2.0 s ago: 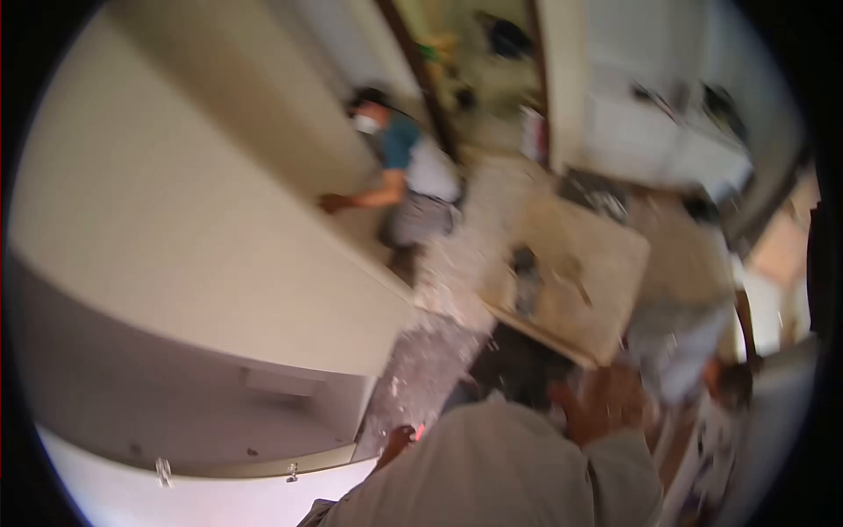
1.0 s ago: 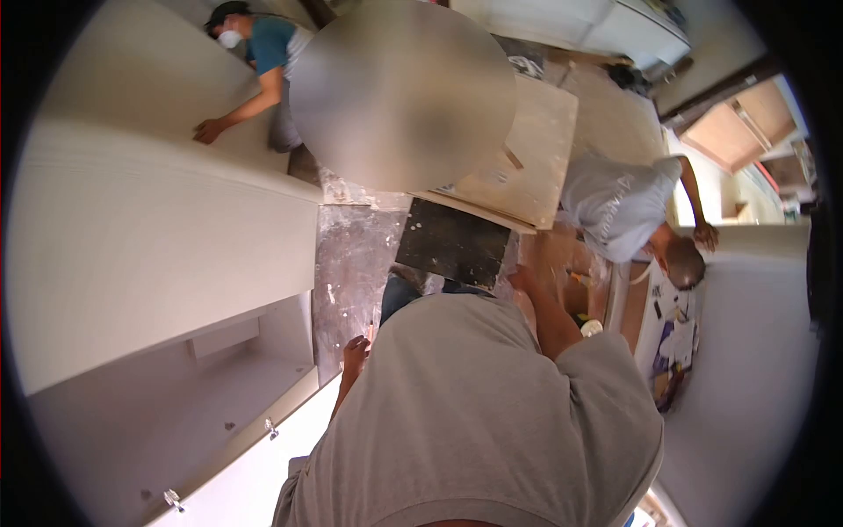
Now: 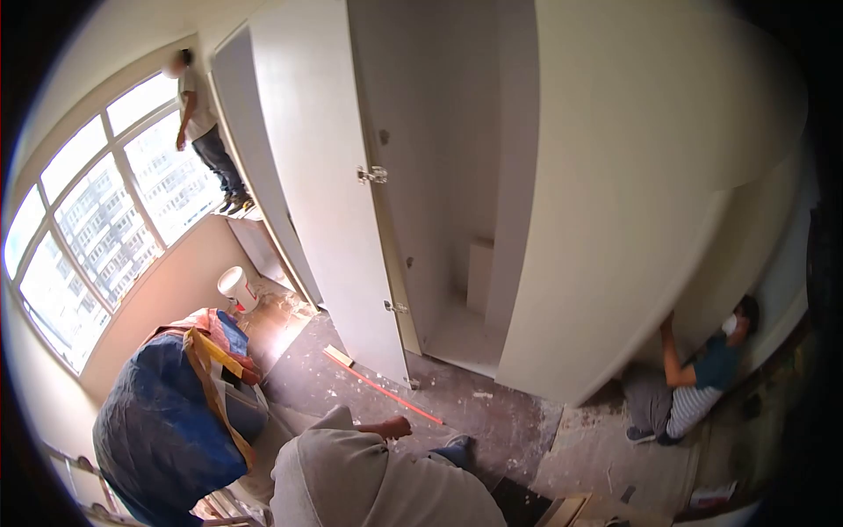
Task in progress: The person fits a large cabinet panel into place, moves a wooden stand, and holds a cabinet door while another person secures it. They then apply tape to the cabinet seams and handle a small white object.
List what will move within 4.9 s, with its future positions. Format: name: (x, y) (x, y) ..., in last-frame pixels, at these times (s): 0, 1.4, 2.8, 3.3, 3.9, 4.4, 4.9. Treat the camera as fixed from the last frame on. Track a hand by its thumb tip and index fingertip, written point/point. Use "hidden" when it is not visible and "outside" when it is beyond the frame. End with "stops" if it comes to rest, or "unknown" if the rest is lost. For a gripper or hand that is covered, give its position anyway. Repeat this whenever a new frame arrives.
cream cabinet door: (613, 211) (613, 211) (613, 211) (613, 211) (613, 211) (623, 130) (635, 135)
left hand: (406, 442)/(405, 437) (403, 417)/(399, 412) (451, 248)/(456, 243) (466, 212)/(467, 202) (548, 167)/(534, 154) (552, 174)/(547, 177) (549, 180)/(546, 182)
right hand: (550, 448)/(554, 444) (543, 393)/(543, 389) (527, 297)/(527, 295) (588, 281)/(590, 281) (669, 304)/(670, 303) (683, 303)/(683, 301) (619, 394)/(617, 395)

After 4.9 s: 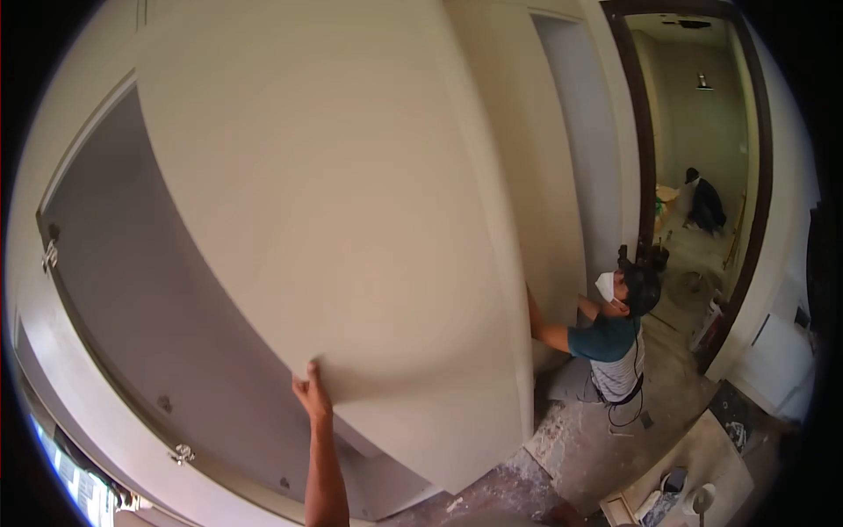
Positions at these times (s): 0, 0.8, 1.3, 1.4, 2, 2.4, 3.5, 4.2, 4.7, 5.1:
cream cabinet door: (362, 231) (414, 320) (408, 332) (409, 330) (409, 322) (418, 340) (411, 339) (453, 347) (520, 351) (529, 355)
left hand: (311, 362)/(313, 360) (320, 376)/(321, 378) (319, 383)/(324, 385) (316, 376)/(324, 382) (302, 359)/(315, 366) (316, 392)/(328, 400) (300, 355)/(312, 360) (388, 454)/(365, 434) (431, 475)/(410, 456) (431, 475)/(403, 455)
right hand: (550, 443)/(549, 441) (551, 521)/(553, 521) (540, 516)/(545, 514) (539, 514)/(543, 514) (544, 513)/(547, 513) (546, 519)/(548, 517) (554, 523)/(558, 523) (558, 497)/(557, 497) (543, 448)/(550, 431) (414, 506)/(462, 467)

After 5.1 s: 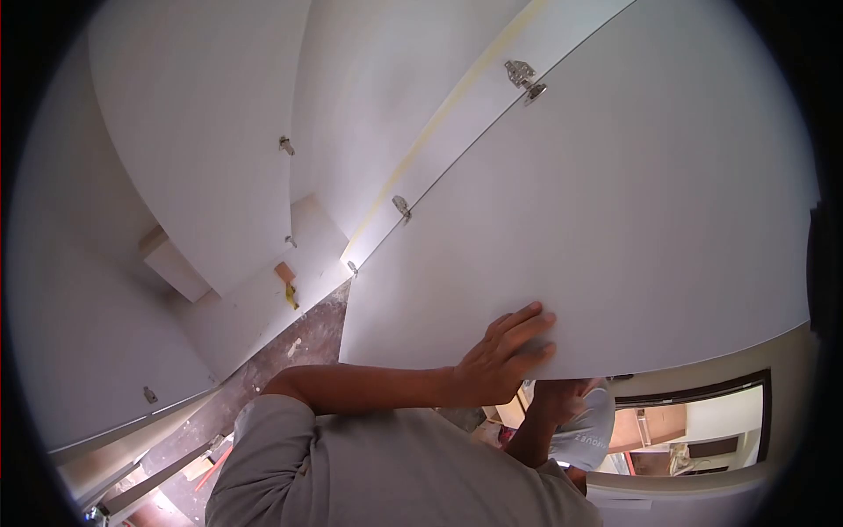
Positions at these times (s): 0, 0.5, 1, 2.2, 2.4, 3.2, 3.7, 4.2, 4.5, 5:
cream cabinet door: (580, 237) (586, 226) (674, 173) (669, 163) (669, 163) (634, 182) (532, 249) (543, 327) (511, 315) (516, 338)
left hand: (526, 360)/(545, 350) (525, 369)/(539, 347) (533, 372)/(545, 339) (534, 375)/(542, 344) (532, 375)/(540, 343) (504, 375)/(510, 335) (330, 240)/(304, 227) (336, 235)/(311, 239) (296, 285)/(273, 265) (428, 410)/(418, 409)
right hand: (570, 398)/(591, 347) (540, 353)/(579, 335) (541, 345)/(567, 316) (537, 347)/(560, 314) (542, 349)/(569, 315) (496, 345)/(523, 312) (411, 379)/(420, 347) (417, 441)/(421, 439) (430, 450)/(431, 451) (558, 421)/(565, 424)

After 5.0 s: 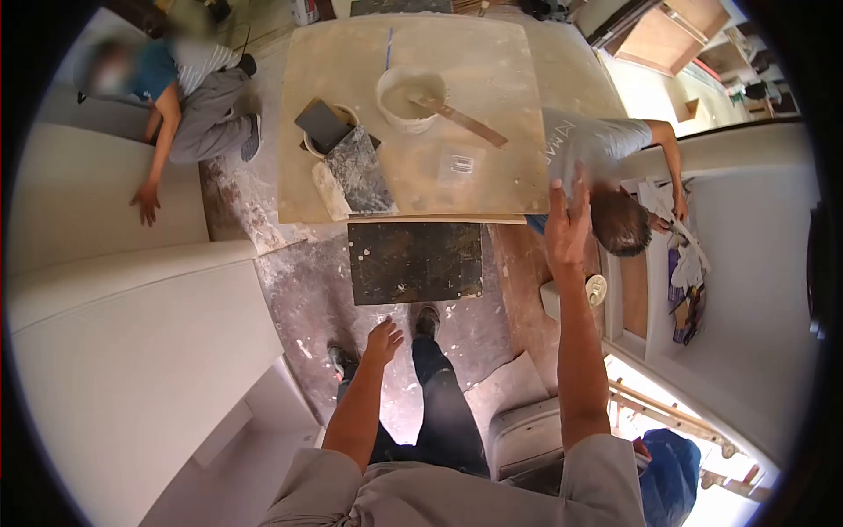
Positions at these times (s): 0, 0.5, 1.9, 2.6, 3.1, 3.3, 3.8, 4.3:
small wooden drawer cabinet: (412, 121) (412, 121) (403, 156) (394, 163) (392, 166) (403, 172) (418, 171) (422, 175)
black paint-spattered wooden bench: (416, 257) (416, 257) (397, 263) (367, 289) (358, 319) (353, 325) (434, 68) (434, 68)
left hand: (390, 319)/(389, 318) (376, 336)/(379, 333) (363, 289)/(370, 275) (331, 321)/(341, 305) (320, 348)/(334, 331) (309, 351)/(326, 332) (290, 342)/(307, 327) (340, 290)/(380, 255)
right hand: (550, 184)/(579, 165) (443, 158)/(475, 123) (505, 187)/(538, 175) (499, 214)/(527, 206) (521, 265)/(548, 252) (521, 273)/(550, 259) (559, 257)/(552, 251) (562, 100)/(549, 104)

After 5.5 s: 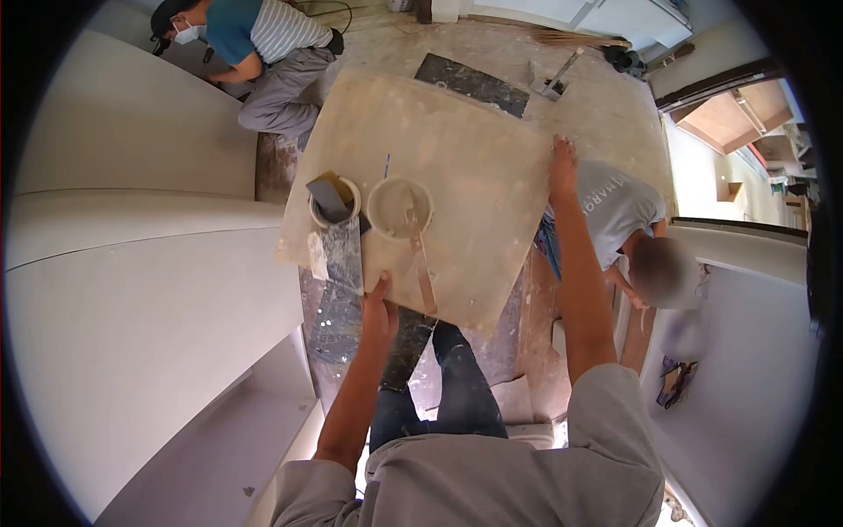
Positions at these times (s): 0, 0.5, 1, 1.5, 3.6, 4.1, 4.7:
cream cabinet door: (151, 343) (151, 343) (151, 343) (151, 343) (151, 343) (138, 359) (59, 387)
small wooden drawer cabinet: (419, 198) (426, 169) (437, 168) stops
black paint-spattered wooden bench: (375, 329) (375, 329) (380, 296) (371, 307) stops
left hand: (385, 274)/(379, 261) (404, 224)/(403, 213) (342, 359)/(340, 363) (342, 356)/(346, 356) (136, 499)/(129, 505) (93, 473)/(93, 468) (107, 483)/(123, 489)
right hand: (559, 137)/(551, 141) (567, 99)/(557, 98) (472, 294)/(472, 298) (434, 294)/(442, 296) (397, 506)/(387, 499) (329, 458)/(307, 440) (256, 393)/(252, 334)

